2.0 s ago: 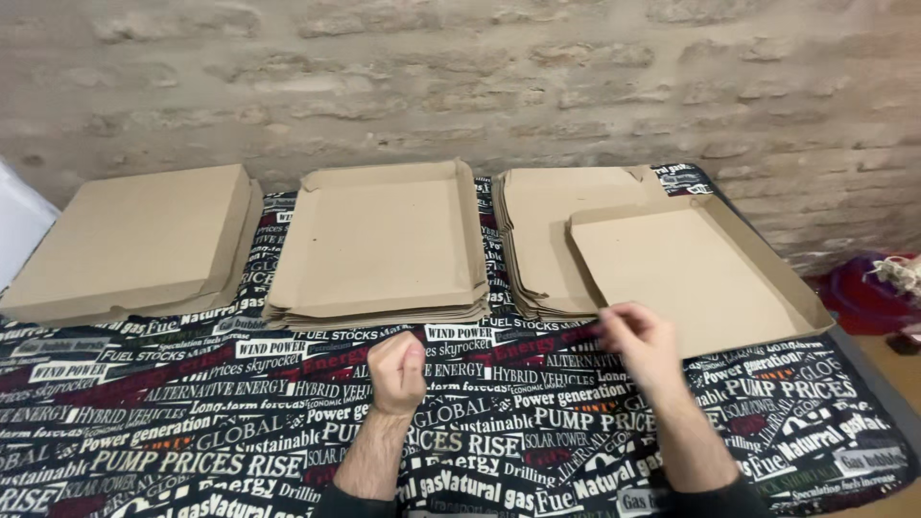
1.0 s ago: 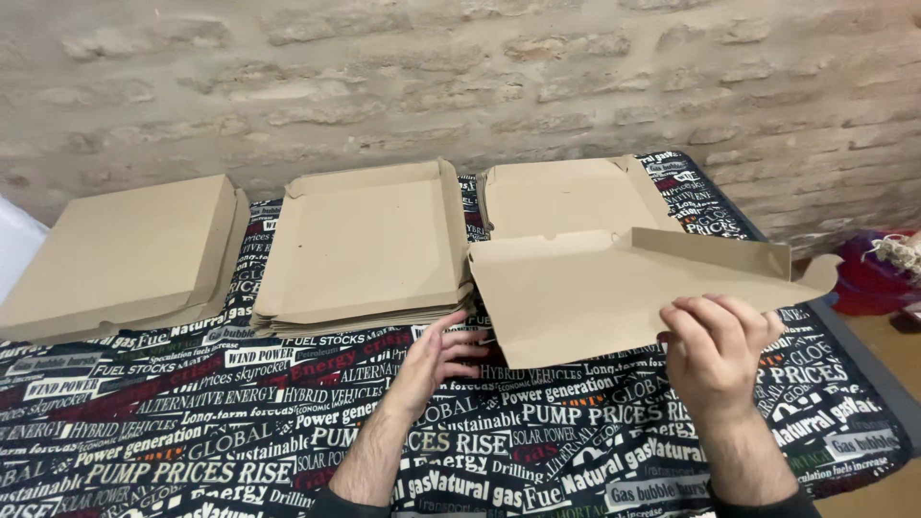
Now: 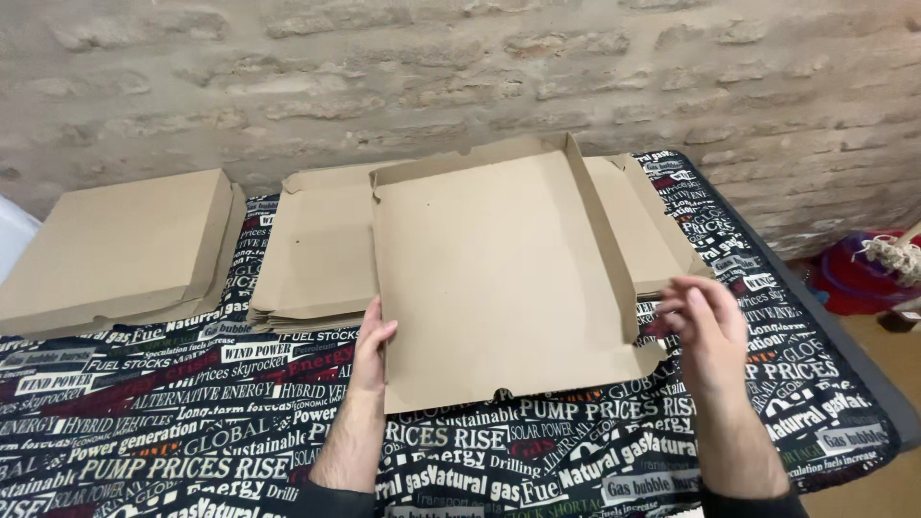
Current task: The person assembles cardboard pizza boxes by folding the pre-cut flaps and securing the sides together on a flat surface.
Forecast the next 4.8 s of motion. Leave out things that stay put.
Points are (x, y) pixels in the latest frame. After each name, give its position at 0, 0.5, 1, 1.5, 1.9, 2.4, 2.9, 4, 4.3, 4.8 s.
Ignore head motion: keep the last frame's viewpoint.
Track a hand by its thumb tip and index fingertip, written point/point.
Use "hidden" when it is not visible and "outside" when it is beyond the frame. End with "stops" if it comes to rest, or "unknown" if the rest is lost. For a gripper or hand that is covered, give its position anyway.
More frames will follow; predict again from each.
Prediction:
brown cardboard pizza box lid: (501, 276) (497, 302) (499, 253) (493, 260) (510, 312) (520, 220) (510, 242) (502, 231) (485, 245) (498, 263)
left hand: (387, 327)/(382, 299) (385, 317)/(387, 295) (413, 314)/(401, 295) (409, 316)/(393, 302) (403, 321)/(382, 310) (435, 328)/(431, 317) (492, 365)/(482, 356) (427, 314)/(410, 300) (387, 310)/(382, 295) (346, 295)/(383, 288)
right hand: (692, 293)/(677, 279) (607, 275)/(599, 284) (540, 327)/(561, 304) (665, 341)/(570, 279) (608, 276)/(604, 271) (590, 271)/(591, 259) (556, 284)/(567, 280) (557, 291)/(559, 281) (671, 292)/(585, 245) (591, 277)/(588, 285)

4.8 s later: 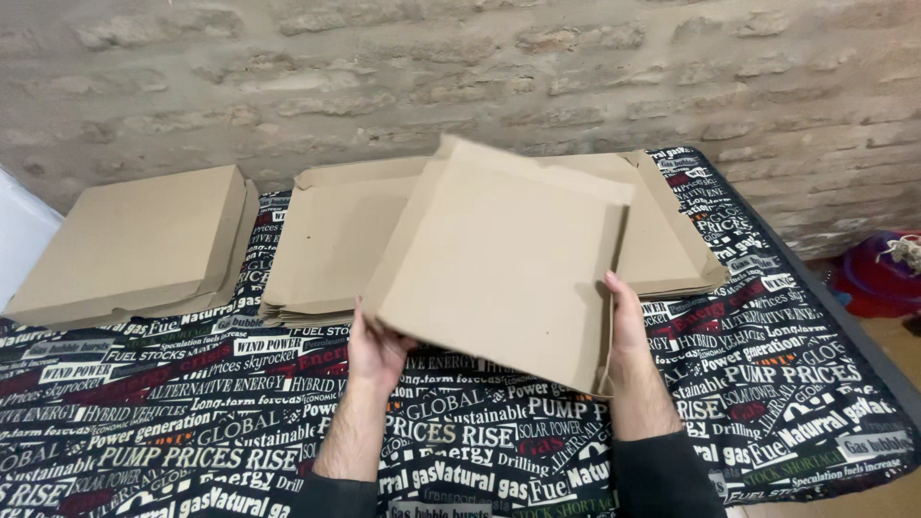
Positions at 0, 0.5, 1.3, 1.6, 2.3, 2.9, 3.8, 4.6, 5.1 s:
brown cardboard pizza box lid: (507, 262) (560, 234) (633, 229) (622, 228) (608, 224) (598, 223) stops
left hand: (355, 292)/(392, 285) (509, 361)/(500, 340) (501, 356)/(498, 338) (500, 358)/(499, 342) (500, 362)/(499, 357) (501, 365)/(500, 361) (486, 342)/(483, 343) (169, 275)/(178, 299) (169, 265)/(154, 308)
right hand: (602, 276)/(599, 284) (584, 285)/(588, 276) (643, 282)/(652, 281) (645, 286)/(653, 286) (634, 264)/(632, 274) (533, 305)/(530, 262) (514, 368)/(521, 368) unknown

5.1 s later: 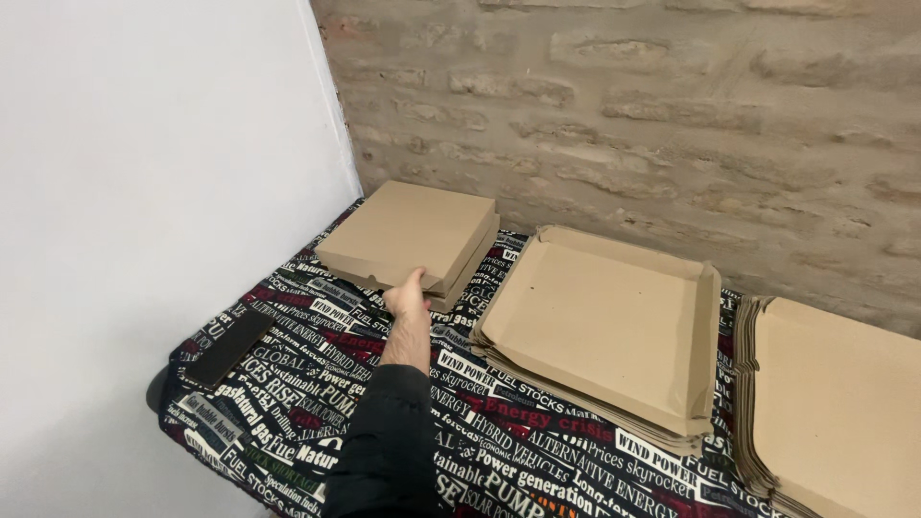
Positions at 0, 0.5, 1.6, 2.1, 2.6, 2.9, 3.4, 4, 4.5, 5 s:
brown cardboard pizza box lid: (409, 233) (413, 247) (686, 380) (669, 355) outside outside outside stops
brown cardboard pizza box base: hidden hidden hidden (647, 474) (659, 407) (649, 399) (672, 429) (749, 399) (762, 391) (736, 374)
left hand: (428, 266)/(398, 291) (432, 281)/(409, 292) (551, 397)/(524, 378) (541, 380)/(516, 358) (644, 514)/(634, 441) (614, 501)/(656, 496) (628, 503)/outside outside outside/(702, 515) (637, 436)/(613, 394)

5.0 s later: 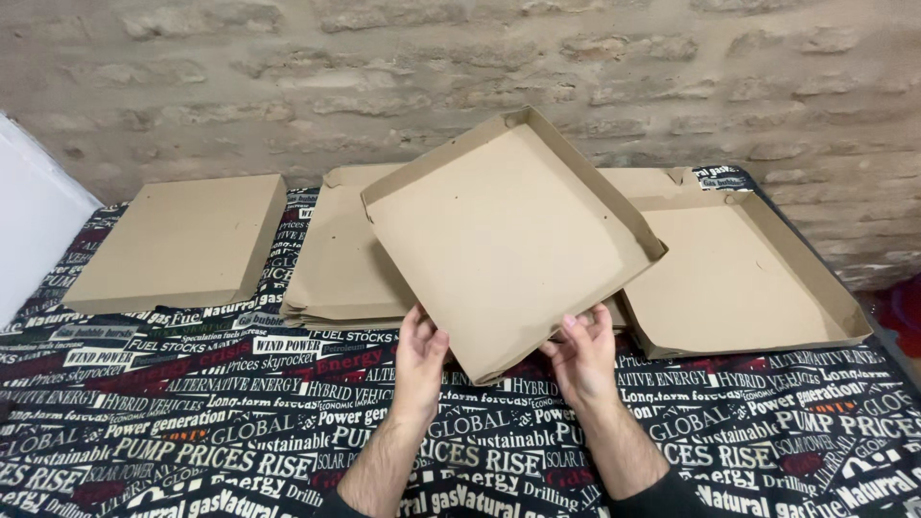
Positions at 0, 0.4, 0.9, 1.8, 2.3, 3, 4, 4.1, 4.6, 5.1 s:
brown cardboard pizza box base: (511, 245) (498, 273) (554, 249) (556, 254) (561, 258) (521, 296) (552, 244) (556, 245) (511, 246) (505, 310)
left hand: (444, 331)/(422, 304) (379, 323)/(381, 306) (437, 329)/(432, 318) (493, 365)/(497, 358) (459, 346)/(460, 334) (407, 322)/(404, 304) (510, 383)/(506, 375) (503, 383)/(501, 379) (430, 326)/(415, 307) (396, 324)/(397, 308)
right hand: (569, 317)/(585, 302) (664, 292)/(617, 304) (592, 311)/(597, 304) (568, 317)/(573, 308) (581, 311)/(583, 303) (640, 301)/(623, 308) (571, 311)/(588, 292) (581, 307)/(598, 289) (554, 329)/(567, 301) (615, 304)/(608, 292)

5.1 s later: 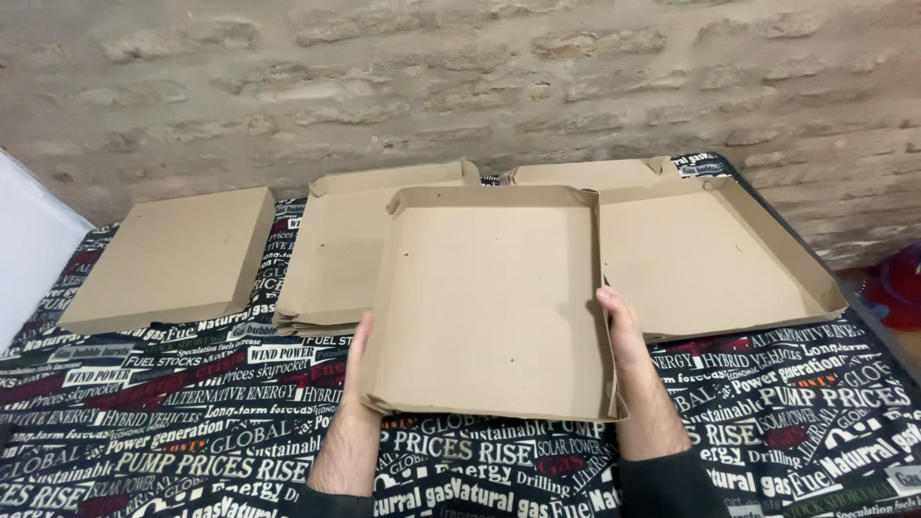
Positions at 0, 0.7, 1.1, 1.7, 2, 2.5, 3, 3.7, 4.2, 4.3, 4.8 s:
brown cardboard pizza box base: (494, 305) (514, 246) (524, 245) (459, 194) (391, 239) (382, 247) (368, 245) (363, 250) stops
left hand: (386, 325)/(387, 310) (505, 382)/(497, 370) (491, 385)/(503, 383) (444, 354)/(441, 378) (450, 369)/(440, 389) (450, 364)/(438, 389) (443, 360)/(434, 389) (442, 347)/(437, 374) (457, 346)/(443, 377) (456, 343)/(444, 375) (448, 345)/(441, 375)
right hand: (600, 293)/(594, 282) (562, 299)/(574, 282) (576, 295)/(586, 288) (525, 262)/(516, 250) (407, 298)/(397, 305) (408, 318)/(404, 310) (407, 311)/(399, 299) (446, 362)/(426, 332) (710, 328)/(713, 334) (747, 324)/(735, 342) (746, 291)/(752, 299)

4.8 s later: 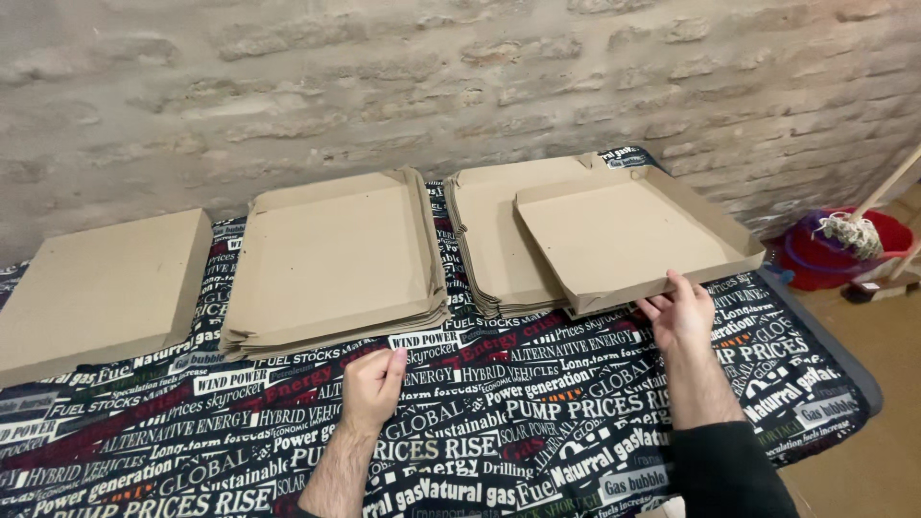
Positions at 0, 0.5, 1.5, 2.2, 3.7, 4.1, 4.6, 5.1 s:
brown cardboard pizza box lid: (630, 239) (546, 214) (463, 245) (442, 254) (465, 242) (466, 243) (438, 269) (450, 299)
left hand: (402, 351)/(398, 382) (424, 360)/(416, 352) (441, 363)/(435, 357) (354, 330)/(339, 312) (451, 368)/(452, 358) (389, 335)/(374, 317) (341, 332)/(348, 320) (315, 321)/(358, 318)
right hand: (670, 271)/(676, 277) (594, 265)/(599, 272) (506, 296)/(515, 288) (579, 311)/(503, 252) (499, 298)/(505, 289) (520, 295)/(518, 288) (599, 274)/(526, 259) (555, 282)/(544, 289)

